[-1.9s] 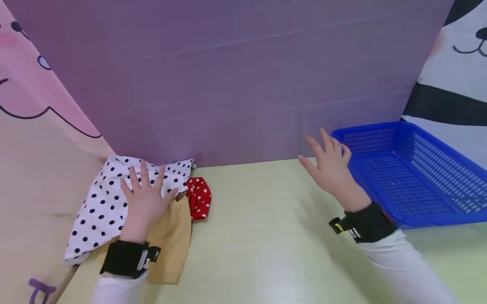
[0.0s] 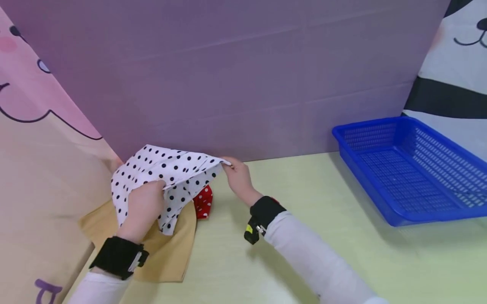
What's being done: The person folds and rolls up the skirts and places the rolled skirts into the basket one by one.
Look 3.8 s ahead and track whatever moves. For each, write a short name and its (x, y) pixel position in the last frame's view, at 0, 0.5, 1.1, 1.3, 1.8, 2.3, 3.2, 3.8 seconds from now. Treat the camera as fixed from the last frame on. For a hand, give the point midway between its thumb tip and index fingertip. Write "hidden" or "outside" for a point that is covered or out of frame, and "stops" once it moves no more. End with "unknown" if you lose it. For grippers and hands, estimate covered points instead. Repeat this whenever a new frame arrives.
white skirt with black polka dots: (164, 177) (192, 174) (223, 178) (214, 189) (203, 206) (225, 193) (233, 184) (243, 186)
left hand: (163, 193) (151, 188) (183, 186) (229, 187) (249, 188) (230, 180) (205, 182) (195, 179)
right hand: (222, 161) (253, 153) (279, 161) (262, 183) (252, 193) (276, 186) (315, 160) (325, 152)

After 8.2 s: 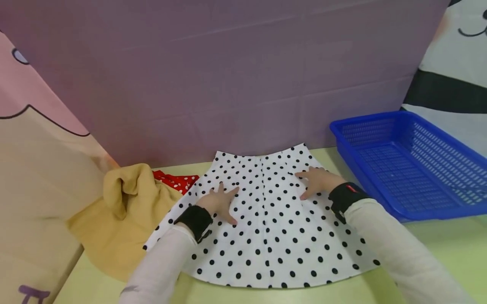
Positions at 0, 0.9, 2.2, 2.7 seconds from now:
white skirt with black polka dots: (265, 220) (265, 220) (265, 222) (279, 225)
left hand: (238, 205) (238, 206) (178, 221) (232, 193)

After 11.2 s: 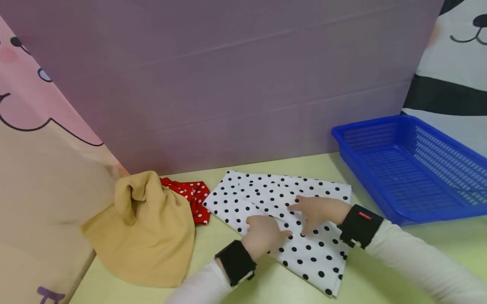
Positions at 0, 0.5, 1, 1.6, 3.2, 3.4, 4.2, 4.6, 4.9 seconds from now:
white skirt with black polka dots: (288, 218) (284, 218) (280, 202) (280, 202) (289, 216) (291, 215) stops
left hand: (276, 230) (246, 212) (252, 218) (263, 239) (260, 233) (263, 235) (267, 231) (268, 219) (275, 217)
right hand: (296, 221) (298, 238) (305, 207) (310, 188) (315, 198) (316, 194) (308, 190) (304, 199) (307, 205)

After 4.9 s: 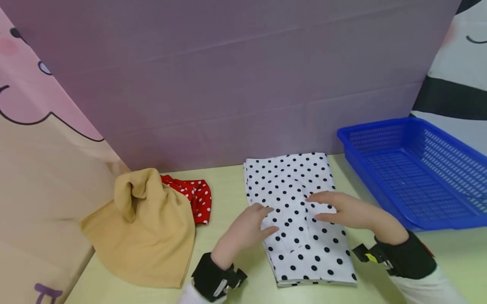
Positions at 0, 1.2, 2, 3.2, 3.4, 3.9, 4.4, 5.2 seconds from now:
white skirt with black polka dots: (295, 217) (294, 216) (294, 215) (294, 209) stops
left hand: (277, 219) (293, 277) (288, 269) (285, 246) (285, 245) (285, 241) (293, 244) (297, 250)
right hand: (311, 208) (329, 273) (326, 272) (327, 251) (329, 249) (329, 244) (319, 249) (321, 248)

